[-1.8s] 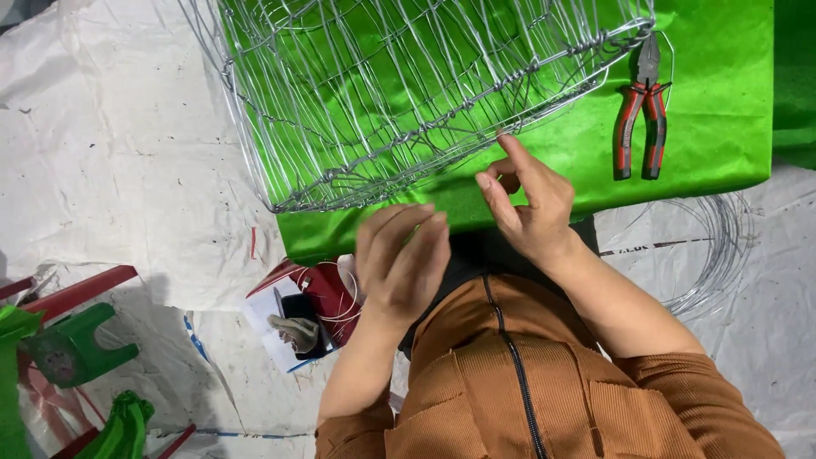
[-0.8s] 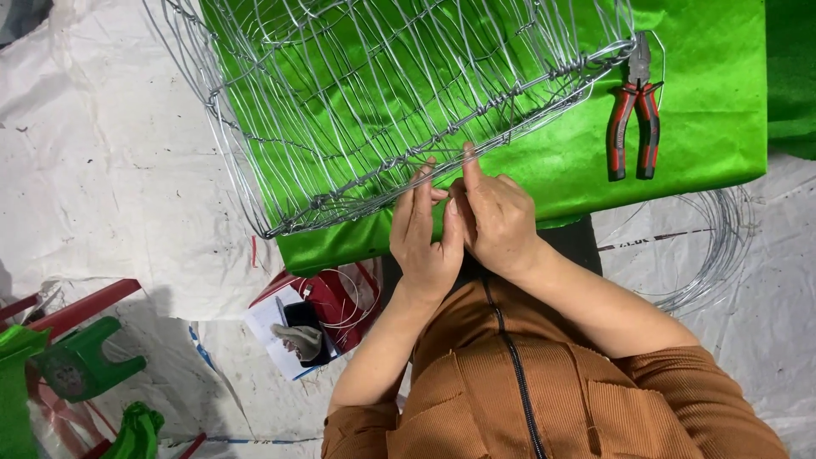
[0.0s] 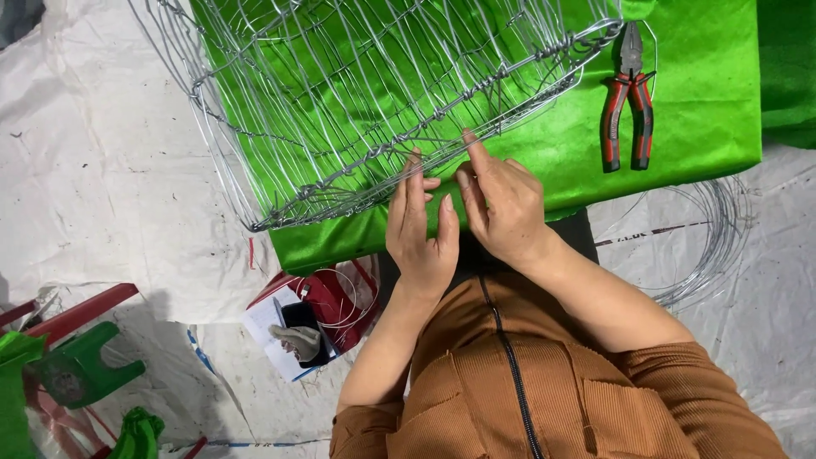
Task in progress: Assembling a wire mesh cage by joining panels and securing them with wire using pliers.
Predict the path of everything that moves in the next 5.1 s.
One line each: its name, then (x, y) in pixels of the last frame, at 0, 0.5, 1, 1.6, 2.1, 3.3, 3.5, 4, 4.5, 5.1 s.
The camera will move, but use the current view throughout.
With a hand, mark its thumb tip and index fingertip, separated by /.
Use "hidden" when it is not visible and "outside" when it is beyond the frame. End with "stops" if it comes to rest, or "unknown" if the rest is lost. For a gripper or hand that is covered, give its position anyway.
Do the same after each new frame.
silver wire mesh cage: (376, 79) (367, 79) (367, 103) (368, 132) (366, 122) (365, 126) (365, 126) (377, 121) (377, 112) (375, 110)
left hand: (444, 196)/(412, 167) (454, 206)/(418, 176) (438, 227)/(407, 204) (361, 236)/(330, 215) (367, 231)/(333, 201) (362, 244)/(335, 226) (369, 246)/(356, 233) (408, 196)/(392, 176) (403, 177)/(402, 175) (402, 177)/(400, 178)
right hand: (467, 174)/(469, 136) (543, 145)/(542, 114) (493, 174)/(486, 157) (410, 207)/(397, 183) (389, 192)/(384, 163) (429, 193)/(422, 173) (468, 190)/(456, 174) (441, 172)/(439, 160) (430, 161)/(434, 161) (409, 179)/(420, 175)

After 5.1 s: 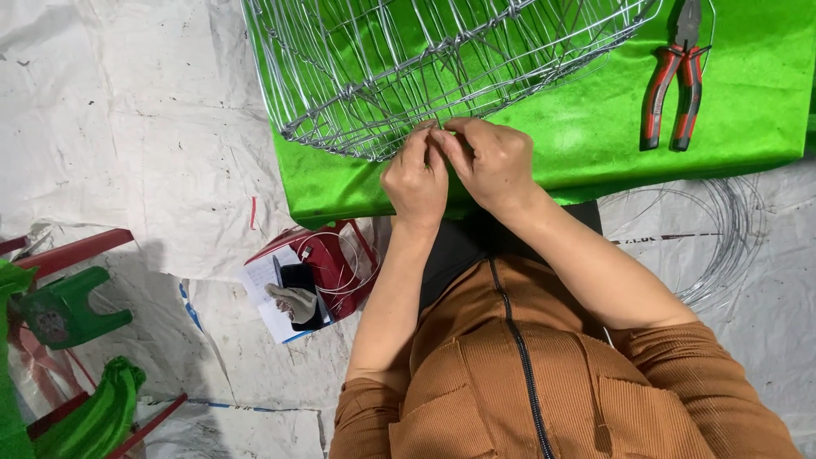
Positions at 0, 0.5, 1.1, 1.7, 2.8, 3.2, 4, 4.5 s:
silver wire mesh cage: (418, 48) (423, 47) (424, 49) (422, 51) (419, 64) (417, 61) (415, 63) (430, 28)
left hand: (432, 132)/(430, 132) (430, 135)/(428, 137) (428, 139)/(426, 142) (428, 137)/(427, 139) (420, 177)/(393, 148) (428, 174)/(408, 145) (419, 174)/(404, 147) (440, 223)/(437, 206)
right hand: (441, 131)/(453, 129) (444, 128)/(449, 130) (448, 127)/(453, 130) (444, 128)/(450, 131) (443, 160)/(436, 130) (441, 162)/(434, 131) (435, 171)/(425, 150) (448, 169)/(438, 151)

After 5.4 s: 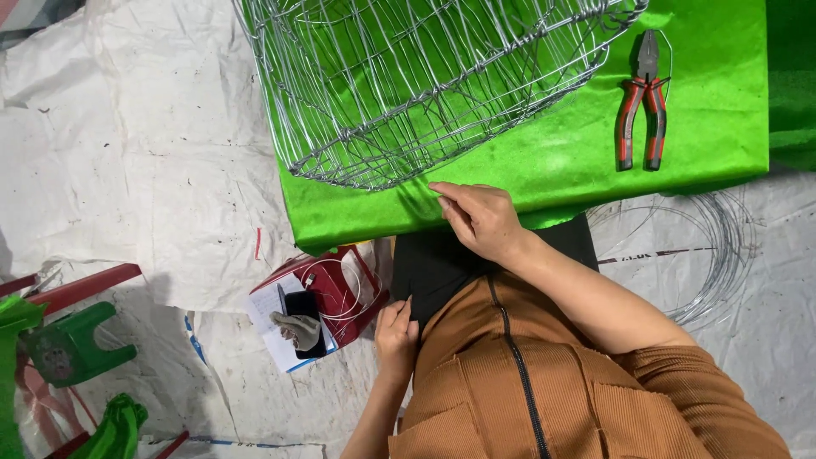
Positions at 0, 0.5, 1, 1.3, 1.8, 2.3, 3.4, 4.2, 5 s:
silver wire mesh cage: (414, 64) (414, 64) (414, 64) (434, 56) (449, 53) (451, 31) (464, 20) (466, 18) (474, 15)
left hand: (407, 314)/(410, 297) (406, 296)/(404, 292) (442, 224)/(421, 196) (449, 189)/(406, 155) (460, 178)/(433, 159) (460, 170)/(436, 150) (446, 206)/(437, 175) (436, 200)/(438, 181) (435, 199)/(435, 207)
right hand: (442, 199)/(433, 186) (446, 203)/(438, 192) (504, 166)/(497, 146) (497, 159)/(503, 121) (497, 146)/(505, 109) (491, 141)/(499, 125) (507, 201)/(506, 185) (518, 198)/(513, 183) (524, 193)/(517, 180)

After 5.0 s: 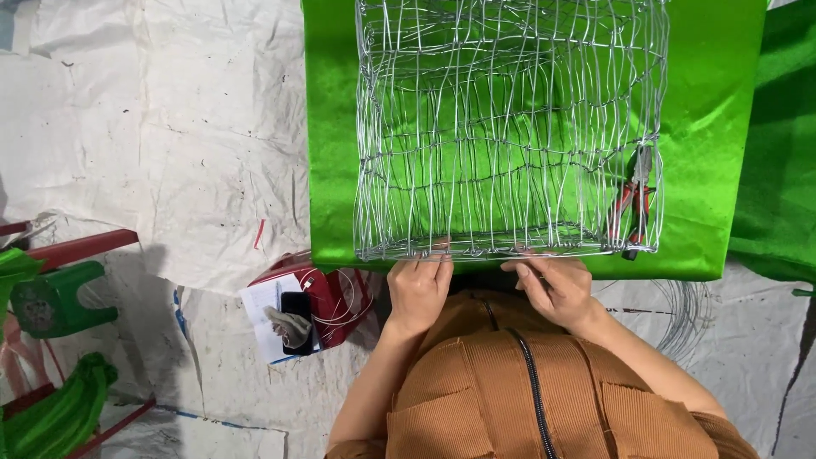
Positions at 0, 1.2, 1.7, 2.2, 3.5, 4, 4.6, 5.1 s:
left hand: (444, 254)/(444, 260) (442, 280)/(422, 259) (438, 260)/(391, 211) (439, 258)/(394, 218) (399, 257)/(377, 214) (397, 163)/(406, 147) (404, 146)/(407, 156) (406, 145)/(408, 156)
right hand: (520, 265)/(516, 254) (654, 308)/(669, 292) (604, 261)/(679, 212) (631, 256)/(677, 207) (642, 255)/(685, 214) (640, 253)/(677, 215) (635, 254)/(668, 219) (633, 254)/(668, 219)

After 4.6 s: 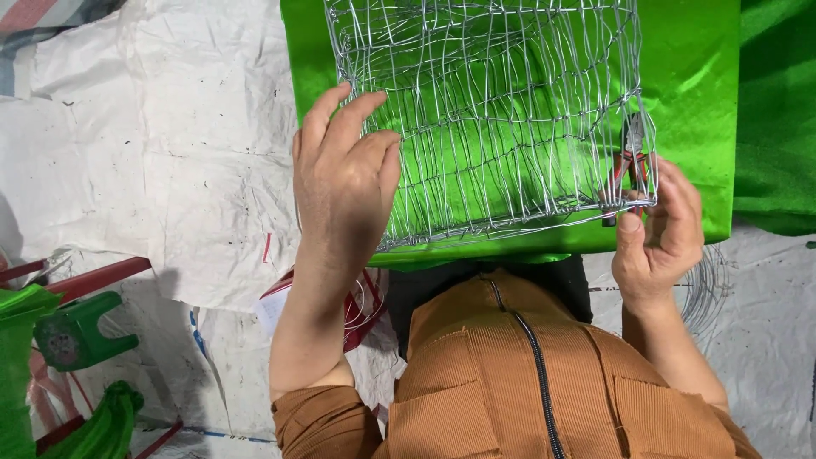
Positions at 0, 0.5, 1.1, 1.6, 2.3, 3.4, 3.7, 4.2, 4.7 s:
left hand: (390, 134)/(394, 144) (391, 133)/(395, 143) (389, 133)/(396, 143) (388, 125)/(397, 114) (397, 41)/(393, 36) (391, 29)/(403, 26) (388, 33)/(400, 25) (391, 30)/(403, 25) (399, 47)/(414, 27)
right hand: (632, 217)/(661, 178) (630, 217)/(662, 179) (631, 218)/(660, 181) (638, 216)/(665, 178) (627, 216)/(655, 184) (603, 207)/(634, 178) (607, 205)/(636, 178) stops

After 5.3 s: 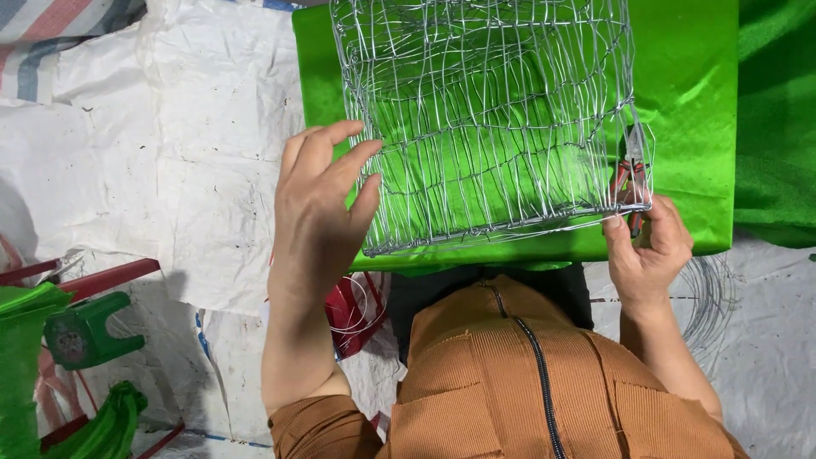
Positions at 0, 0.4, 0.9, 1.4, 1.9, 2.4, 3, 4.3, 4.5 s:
left hand: (370, 167)/(377, 141) (390, 170)/(385, 139) (388, 150)/(392, 141) (393, 143)/(394, 143) (392, 148)/(396, 140) (395, 142)/(397, 145) stops

